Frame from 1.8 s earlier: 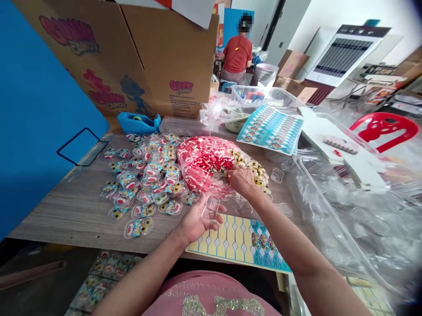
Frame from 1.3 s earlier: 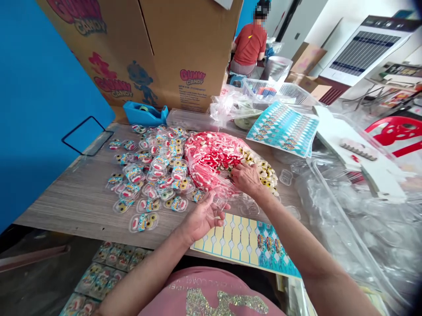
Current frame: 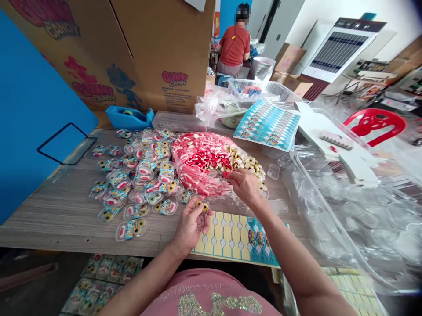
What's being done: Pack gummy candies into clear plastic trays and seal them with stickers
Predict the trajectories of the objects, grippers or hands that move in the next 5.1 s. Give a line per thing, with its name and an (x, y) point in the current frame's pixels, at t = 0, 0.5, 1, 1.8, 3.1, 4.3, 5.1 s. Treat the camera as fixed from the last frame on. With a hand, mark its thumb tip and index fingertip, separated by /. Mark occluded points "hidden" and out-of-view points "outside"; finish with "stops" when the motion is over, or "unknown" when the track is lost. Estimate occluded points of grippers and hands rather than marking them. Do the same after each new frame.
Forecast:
clear plastic candy tray: (201, 215) (199, 208) (202, 210) (205, 219) (197, 215) (208, 226) (216, 222)
clear plastic tray lid: (278, 206) (278, 206) (278, 206) (277, 206) hidden (205, 228) (216, 224)
yellow eyeball gummies: (202, 206) (200, 201) (203, 206) (208, 212) hidden (213, 226) (222, 222)
red and white teeth gummy: (227, 177) (220, 187) (214, 201) (202, 226) hidden (200, 226) hidden
left hand: (207, 204)/(203, 198) (196, 197)/(200, 193) (203, 207)/(201, 197) (209, 212)/(207, 200) (191, 206)/(197, 195) (208, 228)/(208, 229) (216, 218)/(220, 213)
right hand: (228, 178)/(223, 181) (219, 187)/(217, 191) (203, 222)/(198, 226) (287, 216)/(279, 203) (198, 225)/(195, 210) (214, 228)/(213, 219) (224, 220)/(220, 211)

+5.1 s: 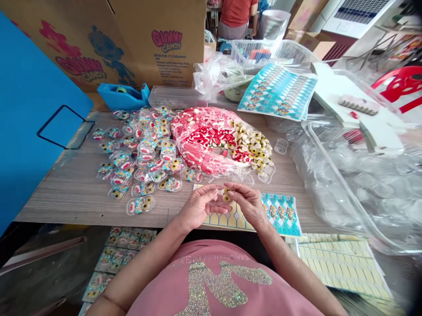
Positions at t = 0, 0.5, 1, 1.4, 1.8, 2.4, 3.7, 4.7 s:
clear plastic candy tray: (221, 196) (219, 197) (237, 201) (249, 186) (248, 185) (257, 190) (251, 196) (222, 177)
clear plastic tray lid: (221, 196) (219, 197) (237, 201) (249, 186) (248, 185) (257, 190) (251, 196) (222, 177)
yellow eyeball gummies: (227, 195) (224, 197) (242, 202) (252, 186) (252, 184) (260, 190) (256, 196) (228, 177)
blue cartoon sticker: (256, 208) (256, 208) (256, 208) (256, 208) (256, 207) (266, 211) (266, 157) (235, 142)
left hand: (220, 191)/(224, 187) (220, 194)/(220, 187) (241, 198)/(238, 194) (250, 185)/(245, 178) (249, 184)/(243, 177) (256, 188)/(252, 181) (253, 193)/(254, 188) (221, 178)/(222, 175)
right hand: (229, 193)/(224, 186) (226, 191)/(220, 189) (259, 195)/(255, 192) (261, 194)/(257, 191) (260, 193)/(255, 195) (274, 208)/(271, 196) (271, 168)/(265, 164) (235, 159)/(247, 144)

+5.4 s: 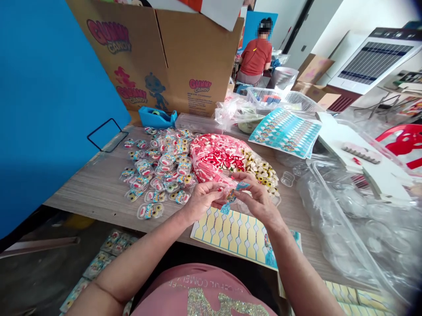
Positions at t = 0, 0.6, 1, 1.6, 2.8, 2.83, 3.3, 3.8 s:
clear plastic candy tray: (226, 194) (222, 197) (220, 198) (221, 202) (216, 205) (216, 204) (215, 196) (217, 190)
clear plastic tray lid: (226, 194) (222, 197) (220, 198) (221, 202) (216, 205) (216, 204) (215, 196) (217, 190)
yellow eyeball gummies: hidden hidden hidden hidden (223, 205) (223, 204) (218, 197) (214, 190)
blue cartoon sticker: (236, 191) (225, 198) (223, 200) (222, 198) (216, 205) (216, 204) (223, 198) (230, 191)
left hand: (227, 193)/(228, 188) (225, 197)/(226, 193) (222, 198)/(222, 196) (222, 204)/(217, 193) (210, 206)/(209, 189) (210, 205)/(208, 188) (219, 202)/(219, 196) (222, 197)/(217, 188)
right hand: (236, 192)/(235, 193) (227, 193)/(226, 196) (224, 194)/(224, 198) (230, 203)/(222, 200) (214, 214)/(214, 208) (213, 213)/(214, 207) (219, 199)/(220, 201) (222, 195)/(231, 179)

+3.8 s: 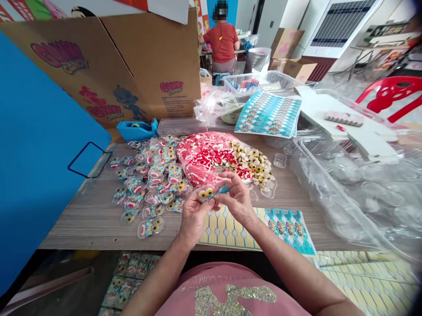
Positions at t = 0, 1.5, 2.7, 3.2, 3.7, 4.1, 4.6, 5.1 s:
clear plastic candy tray: (209, 192) (212, 204) (134, 160) hidden hidden hidden hidden hidden
clear plastic tray lid: (209, 192) (212, 204) (134, 160) hidden hidden hidden hidden hidden
blue cartoon sticker: (222, 190) (212, 204) (133, 160) hidden hidden hidden hidden hidden
clear plastic candy tray: (268, 187) (268, 187) (281, 184) (241, 202) (240, 213) (234, 218) (226, 227) (227, 231)
left hand: (215, 199)/(209, 190) (216, 208)/(214, 201) (142, 162)/(138, 156) (247, 214)/(245, 191) (241, 215)/(240, 200) (232, 219)/(232, 201) (227, 224)/(228, 208) (228, 227)/(227, 212)
right hand: (215, 196)/(221, 178) (216, 207)/(212, 195) (280, 183)/(278, 188) (247, 210)/(241, 213) (246, 216)/(240, 218) (239, 217)/(234, 220) (234, 223)/(228, 228) (233, 228)/(228, 233)

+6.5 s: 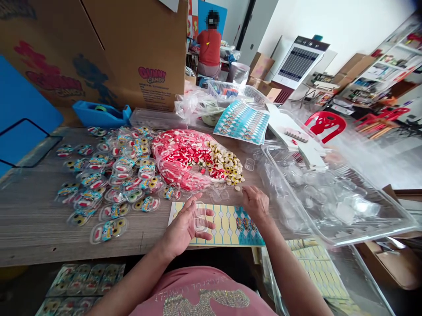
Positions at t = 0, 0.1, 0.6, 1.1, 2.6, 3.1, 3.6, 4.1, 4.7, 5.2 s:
clear plastic candy tray: (200, 217) (200, 215) (196, 215) (190, 216) (190, 204) (193, 214) (189, 214) (188, 215) (187, 217) (186, 209)
yellow eyeball gummy: (244, 190) (241, 188) (198, 206) (193, 215) (193, 198) (195, 206) (194, 207) (191, 208) (191, 210) (189, 204)
yellow eyeball gummy: (238, 188) (237, 187) (198, 205) hidden (187, 199) (191, 207) (189, 207) (186, 208) (186, 210) hidden
red and white teeth gummy: hidden hidden hidden hidden hidden (194, 222) (187, 220) (185, 221) (185, 224) (183, 215)
left hand: (197, 201)/(201, 194) (194, 198)/(201, 194) (194, 201)/(203, 199) (192, 204)/(195, 199) (186, 200)/(187, 189) (194, 206)/(193, 196) (192, 211)/(192, 199) (190, 212)/(189, 201) (190, 212)/(189, 203) (189, 211)/(187, 196)
right hand: (244, 191)/(240, 191) (241, 190)/(238, 191) (206, 207)/(203, 214) (194, 209)/(192, 214) (193, 218)/(185, 223) (198, 216)/(192, 216) (228, 200)/(222, 197) (228, 201)/(222, 197) (244, 197)/(237, 195) (319, 192)/(310, 187)

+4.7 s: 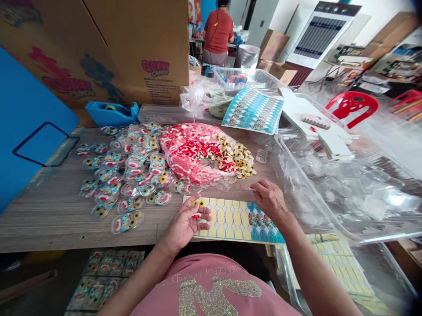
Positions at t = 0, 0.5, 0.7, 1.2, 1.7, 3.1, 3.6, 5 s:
clear plastic candy tray: (198, 210) (196, 203) (196, 205) (195, 206) (194, 207) (202, 196) (200, 205) (187, 207)
yellow eyeball gummy: (201, 204) (199, 198) (198, 200) (197, 200) (198, 202) (201, 189) hidden (190, 200)
yellow eyeball gummy: (196, 204) hidden hidden hidden (193, 201) hidden hidden (185, 201)
red and white teeth gummy: (196, 217) (194, 208) (193, 211) (193, 211) (193, 213) (203, 203) hidden (185, 214)
clear plastic tray lid: hidden hidden hidden (305, 166) (319, 163) (209, 198) (203, 207) (187, 207)
left hand: (200, 206)/(199, 197) (199, 204)/(197, 190) (202, 207)/(195, 189) (204, 207)/(191, 191) (201, 205)/(192, 193) (210, 191)/(205, 180) (207, 187)/(207, 182) (181, 196)/(191, 193)
right hand: (255, 189)/(248, 188) (342, 184)/(332, 178) (351, 182)/(344, 175) (300, 171)/(301, 167) (326, 163)/(313, 162) (220, 215)/(203, 188) (211, 208)/(196, 190) (225, 224)/(221, 220)

